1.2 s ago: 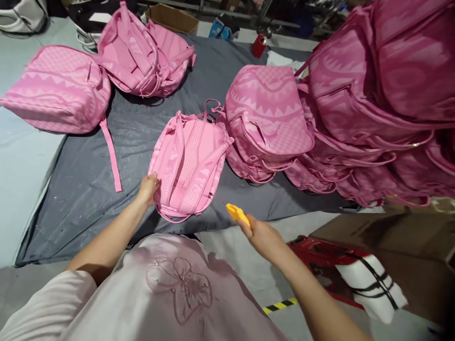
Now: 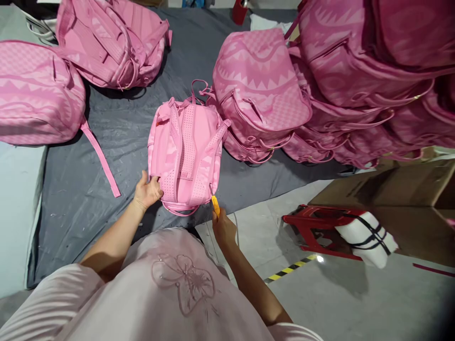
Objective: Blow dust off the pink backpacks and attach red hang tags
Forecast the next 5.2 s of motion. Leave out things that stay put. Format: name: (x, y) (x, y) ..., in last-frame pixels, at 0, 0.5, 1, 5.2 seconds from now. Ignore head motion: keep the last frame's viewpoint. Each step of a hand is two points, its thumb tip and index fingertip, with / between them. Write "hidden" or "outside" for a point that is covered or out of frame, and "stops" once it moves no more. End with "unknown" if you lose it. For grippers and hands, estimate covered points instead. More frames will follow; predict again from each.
yellow air blow gun: (215, 206) (217, 207) (224, 220) (189, 188)
pink patterned backpack: (185, 154) (184, 156) (184, 156) (137, 173)
left hand: (145, 171)/(162, 169) (141, 171)/(160, 170) (147, 171)/(166, 172) (149, 152)/(146, 166)
right hand: (214, 211)/(217, 212) (217, 214)/(219, 215) (223, 230)/(223, 230) (185, 196)/(194, 194)

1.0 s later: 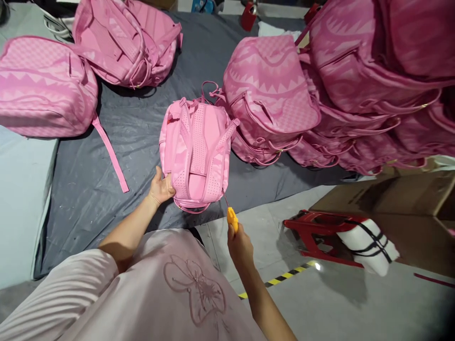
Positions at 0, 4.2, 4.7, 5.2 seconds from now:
yellow air blow gun: (232, 219) (200, 185) (214, 215) (188, 198)
pink patterned backpack: (196, 152) (155, 165) (151, 168) (160, 168)
left hand: (159, 166)/(177, 168) (169, 145)/(164, 159) (149, 142)/(148, 156) (165, 146)/(162, 157)
right hand: (231, 228)/(231, 228) (196, 192)/(204, 191) (211, 215)/(217, 224) (196, 194)/(185, 203)

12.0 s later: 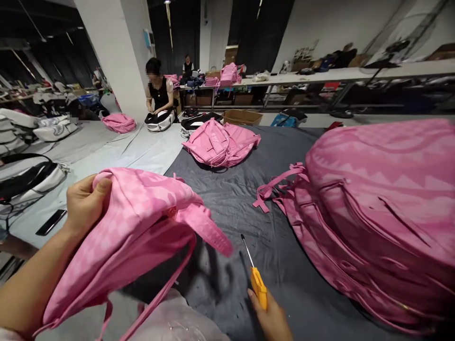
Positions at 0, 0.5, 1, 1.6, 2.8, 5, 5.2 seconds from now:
yellow air blow gun: (259, 286) (265, 302) (273, 324) (196, 262) (218, 225) hidden (225, 318)
pink patterned backpack: (132, 237) (201, 268) (185, 226) (177, 239) (186, 238) (195, 233) (197, 234)
left hand: (114, 179)/(107, 196) (202, 151)/(195, 142) (219, 292)/(221, 263) (149, 254)/(154, 252) (198, 278)/(201, 263) (168, 244)/(175, 250) (173, 243)/(182, 251)

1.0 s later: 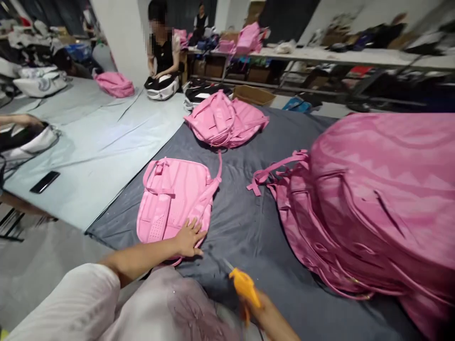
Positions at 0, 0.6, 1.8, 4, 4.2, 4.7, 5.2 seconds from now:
yellow air blow gun: (244, 285) (183, 233) (208, 202) hidden (203, 278) (202, 272) (204, 280)
pink patterned backpack: (176, 202) (167, 212) (176, 212) (184, 209) stops
left hand: (201, 259)/(206, 236) (139, 224)/(144, 222) (184, 247)/(188, 234) (158, 216)/(164, 222) (162, 216)/(171, 224) (153, 209)/(166, 214) (152, 207)/(168, 218)
right hand: (242, 284)/(237, 292) (180, 231)/(185, 237) (202, 205)/(214, 210) unknown

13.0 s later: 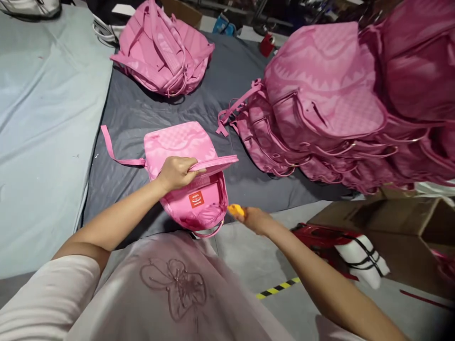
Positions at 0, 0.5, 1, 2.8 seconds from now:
yellow air blow gun: (237, 211) (233, 205) (254, 226) (403, 199)
right hand: (230, 223)/(237, 224) (231, 201)/(228, 213) (248, 225)/(258, 234) (395, 187)/(389, 186)

